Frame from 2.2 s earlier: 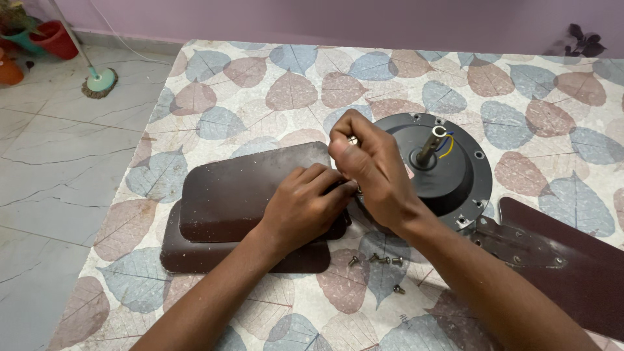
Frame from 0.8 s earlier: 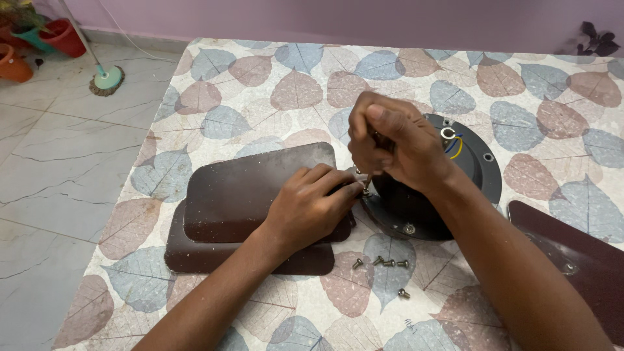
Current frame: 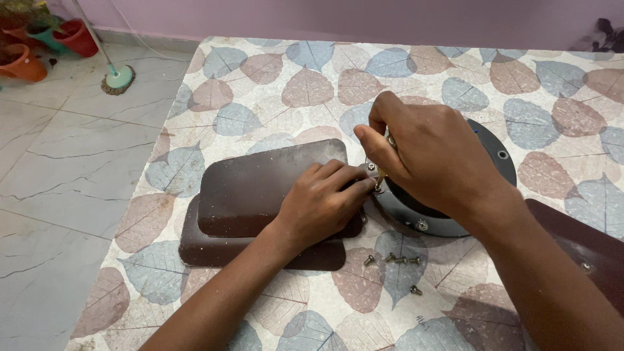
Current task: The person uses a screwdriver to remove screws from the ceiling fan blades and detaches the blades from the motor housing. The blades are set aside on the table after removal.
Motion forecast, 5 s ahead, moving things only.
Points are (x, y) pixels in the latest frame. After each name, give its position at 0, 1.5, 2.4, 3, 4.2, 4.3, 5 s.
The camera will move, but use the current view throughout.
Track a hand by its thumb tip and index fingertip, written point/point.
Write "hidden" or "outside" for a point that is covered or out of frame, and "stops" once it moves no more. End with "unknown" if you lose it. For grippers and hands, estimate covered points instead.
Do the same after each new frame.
yellow-handled screwdriver: (384, 164) (457, 197) (464, 210) stops
right hand: (363, 133)/(381, 134) (387, 235)/(377, 198) (381, 232)/(386, 191) (382, 227)/(389, 190) (387, 225)/(387, 192) stops

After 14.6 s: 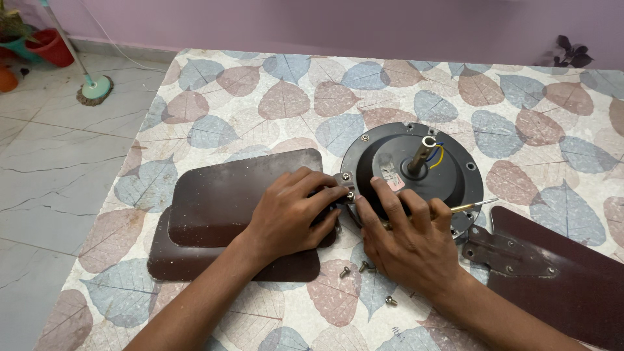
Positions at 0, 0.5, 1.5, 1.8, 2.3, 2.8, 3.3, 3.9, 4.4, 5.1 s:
yellow-handled screwdriver: (437, 213) (437, 212) (437, 210) (439, 211) (443, 207) (385, 159) (356, 145) (352, 149) (349, 151) (344, 150)
small silver screw: (350, 196) (349, 197) (351, 250) (357, 264) stops
left hand: (341, 210)/(343, 191) (342, 208)/(343, 194) (348, 257)/(345, 244) (350, 280)/(350, 255) (349, 216)/(348, 184) (345, 209)/(337, 174) (336, 206)/(337, 173) stops
right hand: (366, 227)/(362, 195) (367, 228)/(361, 195) (370, 232)/(367, 198) (371, 228)/(369, 199) (368, 237)/(386, 214) (447, 100)/(413, 141) (392, 76)/(370, 116) (373, 86)/(361, 127) (341, 86)/(358, 133) (324, 84)/(351, 123)

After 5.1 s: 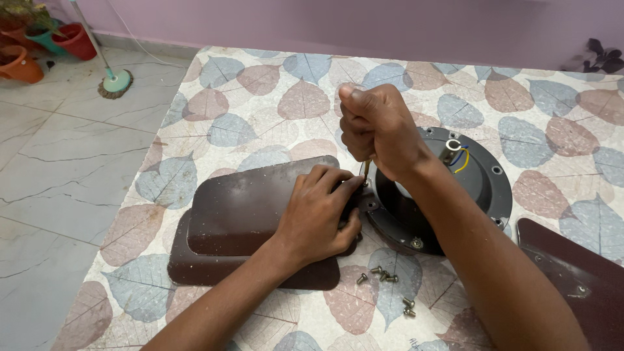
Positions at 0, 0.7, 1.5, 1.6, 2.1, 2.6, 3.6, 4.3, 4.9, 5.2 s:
yellow-handled screwdriver: (369, 154) (380, 147) (372, 154) (370, 155) (382, 152) (371, 147) (362, 152) (364, 151) (406, 177) (440, 195)
right hand: (351, 87)/(376, 127) (394, 82)/(384, 122) (347, 99)/(379, 139) (341, 110)/(376, 149) (391, 75)/(398, 126) (365, 87)/(367, 133) (332, 161)/(348, 120) (344, 163)/(353, 132) (388, 194)/(382, 172) (379, 221)/(378, 183)

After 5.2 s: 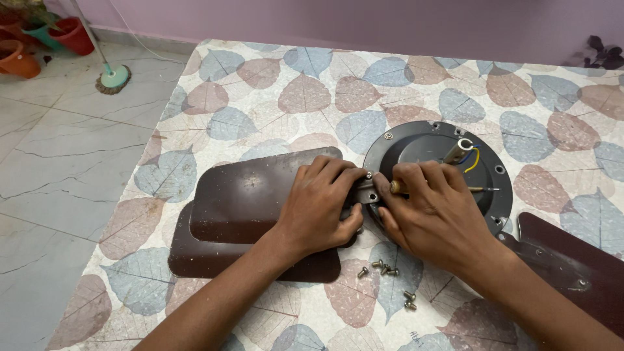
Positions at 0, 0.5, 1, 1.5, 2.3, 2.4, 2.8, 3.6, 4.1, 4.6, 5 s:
left hand: (358, 207)/(360, 171) (358, 207)/(359, 172) (359, 206)/(361, 175) (360, 206)/(364, 175) (358, 202)/(361, 168) (361, 204)/(363, 171) (360, 204)/(364, 176) (359, 204)/(362, 178) (359, 204)/(364, 174) (359, 204)/(365, 169) (360, 209)/(372, 163)

